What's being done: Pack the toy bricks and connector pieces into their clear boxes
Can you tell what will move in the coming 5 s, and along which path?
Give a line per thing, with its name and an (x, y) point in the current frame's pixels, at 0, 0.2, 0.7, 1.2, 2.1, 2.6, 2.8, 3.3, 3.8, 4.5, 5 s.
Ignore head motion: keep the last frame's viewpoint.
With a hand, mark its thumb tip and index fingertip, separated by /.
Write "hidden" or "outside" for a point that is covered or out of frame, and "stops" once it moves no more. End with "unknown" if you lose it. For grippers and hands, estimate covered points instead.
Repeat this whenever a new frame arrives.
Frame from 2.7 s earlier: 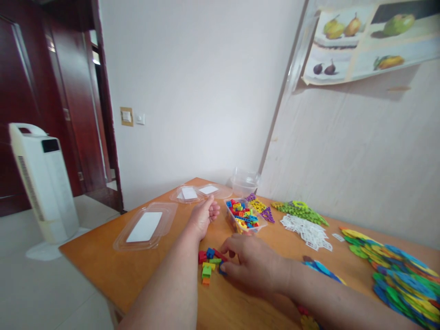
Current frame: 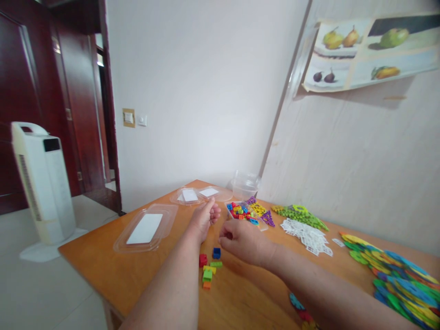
square red brick: (203, 260) (203, 260) (203, 260) (203, 260) (203, 259) (223, 229) (248, 203) hidden hidden hidden hidden
flat yellow brick: (210, 269) (210, 269) (210, 269) (210, 269) (210, 269) (210, 269) (210, 269) (208, 267) (231, 229) hidden hidden
left hand: (214, 198)/(217, 206) (214, 198)/(217, 207) (214, 198)/(216, 207) (214, 197)/(217, 207) (213, 197)/(216, 207) (212, 199)/(214, 206) (210, 199)/(213, 207) stops
right hand: (224, 241)/(224, 243) (216, 257)/(218, 253) (237, 210)/(235, 203) (226, 270)/(220, 269) (206, 259)/(211, 257) (224, 233)/(225, 235) (245, 207)/(246, 206) (216, 274)/(214, 266) (239, 233)/(236, 232) (208, 307)/(201, 283) (213, 283)/(207, 268)

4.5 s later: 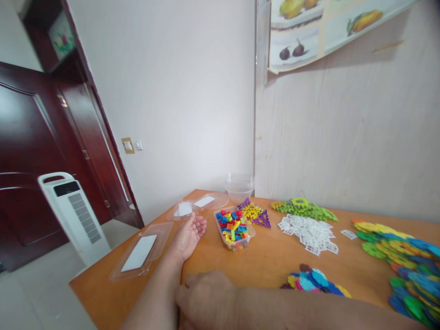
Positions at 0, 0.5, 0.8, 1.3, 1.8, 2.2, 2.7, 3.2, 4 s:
lime green brick: (186, 301) (185, 302) (187, 298) (238, 230) hidden hidden hidden hidden hidden
small orange brick: (183, 313) (183, 313) (183, 313) (183, 313) (196, 294) (206, 279) hidden hidden hidden
left hand: (194, 214)/(200, 219) (194, 214)/(200, 219) (195, 214)/(201, 220) (195, 214)/(201, 220) (195, 214)/(201, 219) (196, 214)/(202, 220) (201, 213)/(208, 217) (200, 213)/(216, 213) (200, 212)/(216, 210)
right hand: outside/(184, 306) (193, 306)/(191, 289) (189, 310)/(192, 297) (239, 233)/(235, 226) outside (207, 284)/(205, 278) (248, 219)/(249, 221) (247, 229)/(246, 236) (245, 233)/(242, 237)

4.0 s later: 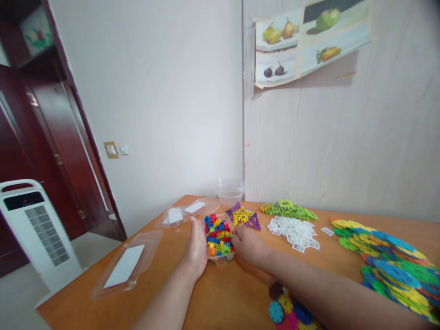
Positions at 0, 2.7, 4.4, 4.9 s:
clear rectangular box of toy bricks: (219, 238) (225, 243) (228, 243) (223, 242)
right hand: (237, 236)/(234, 241) (238, 234)/(228, 225) unknown

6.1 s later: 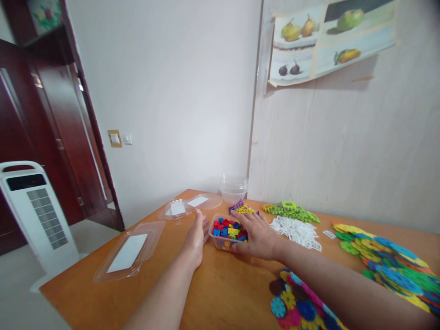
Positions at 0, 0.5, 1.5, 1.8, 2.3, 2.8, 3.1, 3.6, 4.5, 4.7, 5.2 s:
clear rectangular box of toy bricks: (230, 235) (231, 239) (234, 240) (235, 239) (235, 239) (236, 240) (235, 239) (237, 239) (233, 240) (233, 240) (223, 243)
left hand: (198, 211)/(207, 216) (202, 211)/(209, 216) (218, 225)/(218, 219) (218, 229)/(218, 220) (218, 228)/(218, 220) (218, 228)/(219, 220) (218, 229)/(219, 220) (219, 227)/(219, 220) (218, 229)/(219, 220) (219, 229)/(220, 220) (221, 226)/(221, 220)
right hand: (234, 251)/(232, 214) (240, 240)/(238, 212) (258, 232)/(257, 232) (255, 227)/(254, 228) (254, 226)/(250, 225) (254, 230)/(249, 229) (252, 239)/(247, 237) (254, 221)/(249, 219) (241, 235)/(237, 232) (239, 234)/(238, 235) (224, 241)/(221, 241)

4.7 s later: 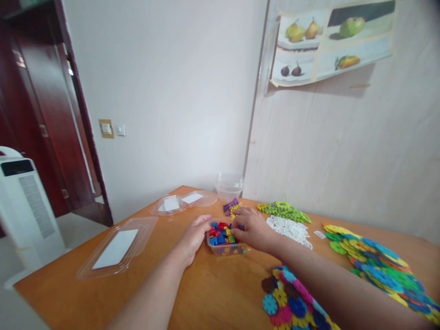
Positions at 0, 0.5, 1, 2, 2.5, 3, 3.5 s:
clear rectangular box of toy bricks: (228, 238) (217, 241) (224, 239) (227, 238) (223, 237) (219, 238) (226, 237)
right hand: (233, 232)/(233, 233) (219, 239)/(215, 239) (229, 231)/(226, 233) (238, 231)/(231, 218) (227, 249)/(224, 222) (213, 268)/(214, 223) (210, 280)/(210, 225)

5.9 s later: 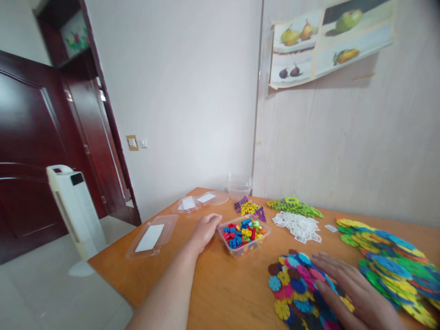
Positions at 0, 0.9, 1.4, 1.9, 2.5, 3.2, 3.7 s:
clear lid with label: (150, 237) (150, 237) (159, 232) (169, 227) (257, 240) (242, 224) (243, 226)
left hand: (220, 218)/(223, 221) (169, 223)/(143, 217) unknown
right hand: (324, 294)/(313, 267) (325, 288)/(314, 264) (320, 287)/(307, 267) (319, 288)/(306, 268) (281, 220)/(270, 215) (264, 216)/(261, 224) (258, 217)/(258, 225)

